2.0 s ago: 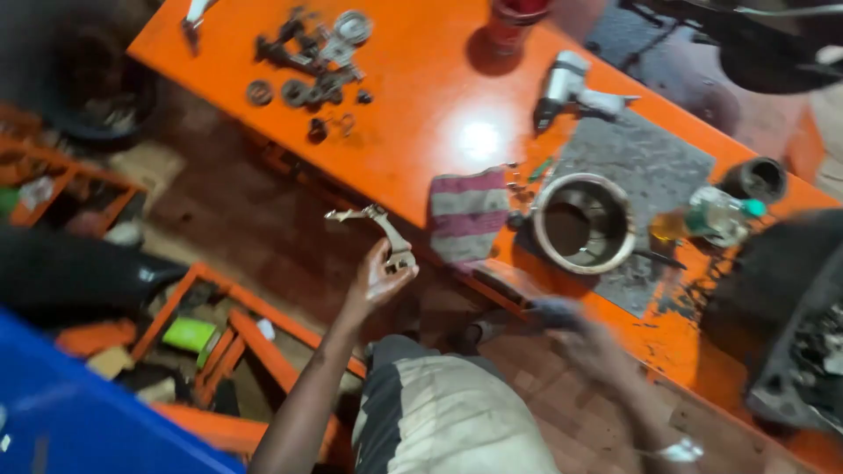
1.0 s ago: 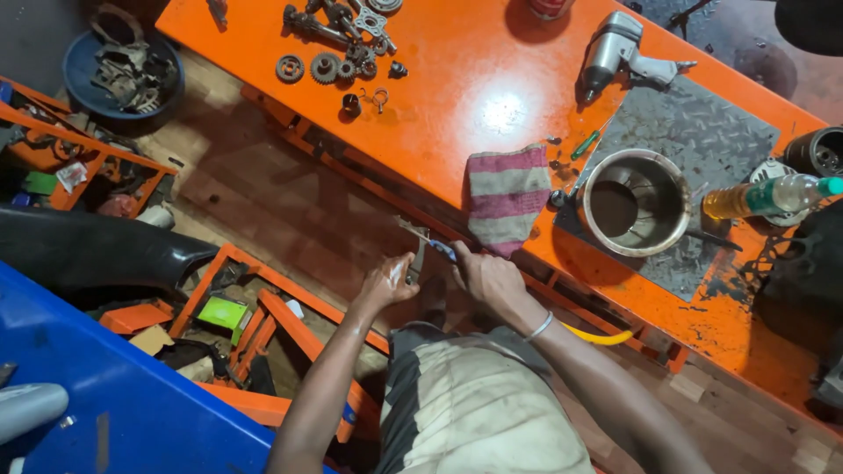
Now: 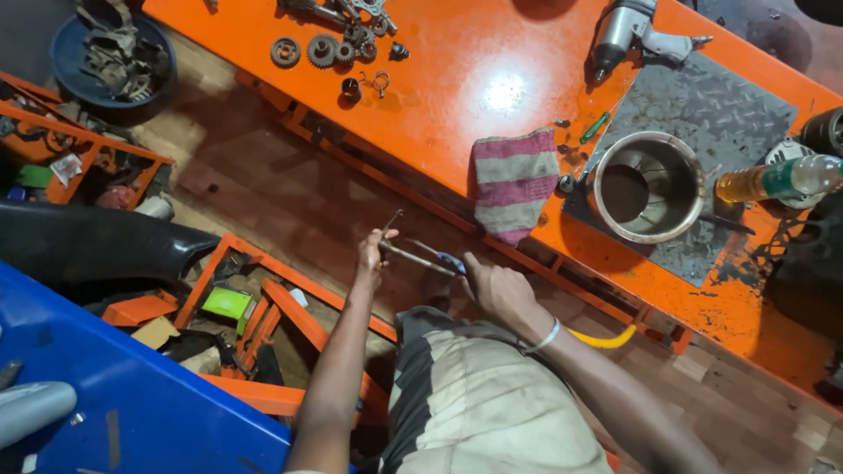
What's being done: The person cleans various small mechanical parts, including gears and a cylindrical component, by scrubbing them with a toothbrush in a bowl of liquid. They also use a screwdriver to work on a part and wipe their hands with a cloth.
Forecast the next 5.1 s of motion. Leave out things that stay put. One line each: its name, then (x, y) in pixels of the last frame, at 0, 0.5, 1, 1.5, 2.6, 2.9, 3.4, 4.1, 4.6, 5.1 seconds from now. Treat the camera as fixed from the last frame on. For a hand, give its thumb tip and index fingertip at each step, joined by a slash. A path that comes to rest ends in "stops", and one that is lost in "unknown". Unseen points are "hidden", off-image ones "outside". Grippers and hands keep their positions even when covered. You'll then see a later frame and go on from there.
metal gear-shift shaft with lever arm: (399, 250) (387, 243) (386, 236) (406, 258) (387, 221) (392, 216) (392, 234) (295, 3) outside outside
blue air blow gun with yellow hose: (454, 263) (436, 267) (478, 261) (457, 260) (484, 276) (463, 271) (469, 268) (561, 315) (673, 414) outside
left hand: (379, 228)/(393, 229) (370, 232)/(399, 243) (366, 220)/(398, 234) (409, 220)/(407, 235) (386, 211)/(377, 219) (413, 241)/(389, 225) (415, 258)/(395, 241) (303, 50)/(291, 24) (298, 8)/outside (377, 22)/(381, 25)
right hand: (462, 286)/(467, 265) (446, 282)/(451, 265) (483, 272)/(490, 253) (465, 281)/(471, 258) (489, 290)/(497, 273) (469, 286)/(476, 269) (476, 287)/(479, 264) (544, 330)/(552, 309) (653, 404)/(674, 403) outside

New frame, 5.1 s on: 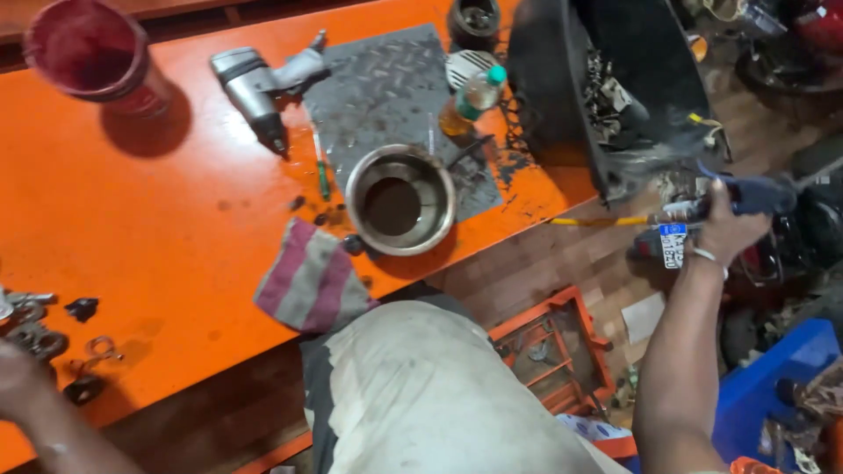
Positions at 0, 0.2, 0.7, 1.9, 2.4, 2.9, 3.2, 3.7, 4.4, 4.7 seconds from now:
blue air blow gun with yellow hose: (748, 194) (743, 180) (658, 166) (635, 158) stops
pink and grey striped cloth: (310, 280) (310, 280) (307, 234) (278, 295) (312, 281) (452, 222) (419, 242) (286, 265) (302, 291) (302, 291)
round steel bowl: (400, 199) (400, 199) (400, 199) (398, 190) (391, 178) (391, 178) (391, 178) (391, 178) (403, 193) (486, 204)
small black metal bushing: (353, 245) (353, 245) hidden (333, 251) (280, 284) (250, 317) (334, 290) (263, 317) (358, 269) (334, 271)
left hand: (20, 325)/(27, 321) (134, 227)/(131, 218) (302, 248)/(280, 226) (340, 256)/(319, 240) (302, 285)/(279, 280) (280, 300)/(266, 293) (328, 273)/(330, 263) (290, 295)/(273, 299) (372, 263)/(365, 267) (350, 261)/(344, 261)
right hand: (716, 188)/(749, 185) (708, 176)/(749, 172) (667, 165)/(700, 157) (431, 194)/(434, 194) (428, 236)/(422, 215) (450, 237)/(441, 194) (438, 245)/(420, 193) (337, 301)/(309, 251) (442, 202)/(447, 218) (518, 210)/(523, 227)

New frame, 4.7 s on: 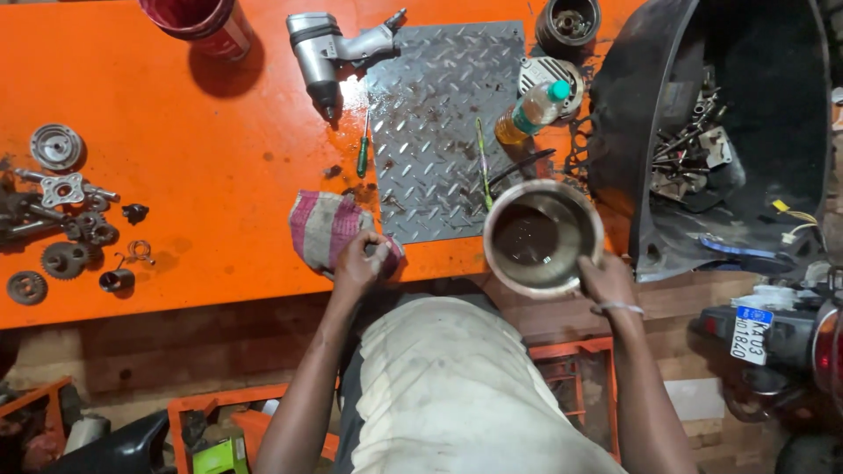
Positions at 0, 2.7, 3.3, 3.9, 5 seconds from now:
round steel bowl: (543, 238) (420, 207) stops
small black metal bushing: (371, 249) hidden (228, 261) (224, 287) (215, 300)
right hand: (578, 254)/(577, 273) (561, 282)/(572, 268) outside/(842, 118) (686, 136)/(684, 114) (680, 114)/(687, 108)

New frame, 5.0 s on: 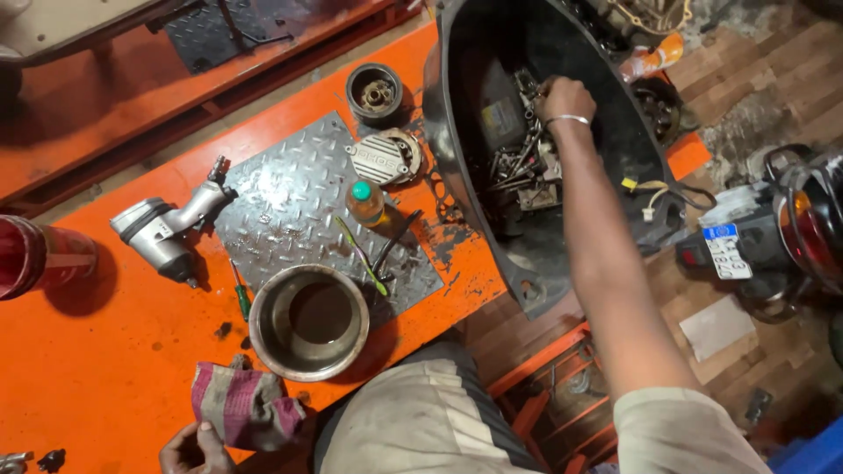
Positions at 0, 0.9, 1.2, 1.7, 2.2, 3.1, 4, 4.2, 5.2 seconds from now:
small black metal bushing: (192, 452) (206, 442) (211, 435) (215, 426) (303, 345) outside stops
dark grooved metal cylinder: hidden hidden hidden (560, 143) (515, 201) (289, 353) (309, 343) (311, 343) (294, 333)
green toothbrush: (361, 255) (361, 255) (361, 255) (361, 255) (361, 255) (361, 255) (392, 244) (422, 343) (358, 318)
left hand: (205, 422)/(201, 430) (211, 423)/(207, 429) (212, 419)/(207, 427) (215, 415)/(209, 419) (306, 352)/(305, 340) (264, 336)/(286, 318) (279, 319)/(318, 318) (281, 327)/(316, 320) (313, 333)/(300, 318)
right hand: (547, 106)/(552, 96) (566, 121)/(567, 115) (548, 150)/(550, 137) (552, 157)/(558, 133) (532, 224)/(534, 190) (345, 312)/(340, 296) (400, 268)/(401, 258) (422, 326)/(404, 312) (370, 310)/(369, 304)

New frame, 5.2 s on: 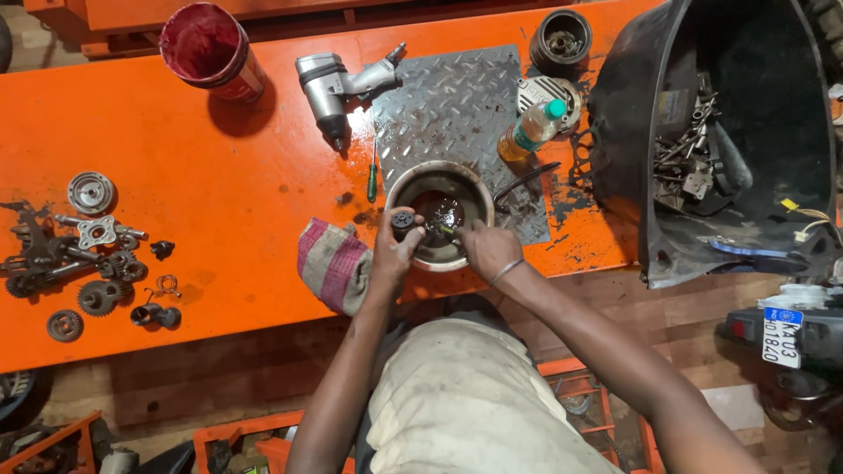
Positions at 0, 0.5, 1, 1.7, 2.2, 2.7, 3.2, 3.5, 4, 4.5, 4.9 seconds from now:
dark grooved metal cylinder: (403, 224) (425, 228) (437, 217) (432, 212) (433, 215) (423, 208) (431, 214) (428, 214) (425, 216) (440, 217) (428, 203)
green toothbrush: (461, 233) (473, 227) (452, 233) (476, 224) (456, 213) (461, 236) (451, 231) (453, 236) (470, 231) (466, 217) (463, 227)
left hand: (422, 229)/(412, 213) (441, 232)/(431, 214) (461, 210)/(442, 213) (448, 210)/(432, 198) (453, 216)/(437, 206) (447, 209)/(426, 197) (452, 219)/(439, 204) (447, 215)/(433, 200) (443, 216)/(422, 201) (454, 223)/(440, 203) (444, 211)/(431, 190)
right hand: (470, 231)/(468, 227) (487, 243)/(478, 227) (470, 269)/(460, 233) (484, 249)/(475, 231) (473, 268)/(461, 231) (474, 247)/(465, 234) (470, 269)/(460, 230) (475, 268)/(465, 234) (485, 257)/(477, 241) (476, 264)/(466, 228) (473, 248)/(466, 235)

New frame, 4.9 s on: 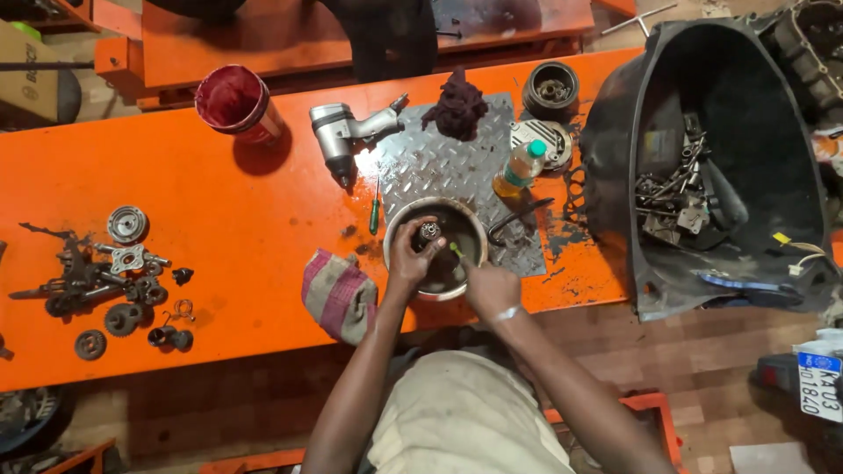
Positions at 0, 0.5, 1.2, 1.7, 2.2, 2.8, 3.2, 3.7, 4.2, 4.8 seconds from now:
dark grooved metal cylinder: (427, 234) (423, 246) (421, 250) (436, 248) (423, 248) (435, 243) (439, 240) (434, 250) (440, 250) (420, 244)
green toothbrush: (462, 258) (437, 248) (456, 252) (446, 245) (464, 255) (450, 256) (478, 254) (451, 259) (454, 232) (441, 241)
left hand: (442, 241)/(430, 222) (441, 248)/(424, 229) (403, 234)/(417, 232) (421, 229)/(439, 235) (407, 222)/(428, 231) (418, 231)/(429, 227) (424, 221)/(443, 218) (416, 222)/(442, 228) (416, 221)/(438, 240) (434, 251)/(426, 227)
right hand: (472, 279)/(466, 266) (461, 291)/(449, 257) (473, 283)/(459, 261) (469, 295)/(456, 258) (479, 268)/(467, 248) (471, 297)/(462, 264) (487, 289)/(479, 264) (475, 301)/(462, 268) (468, 273)/(457, 243) (467, 287)/(456, 254)

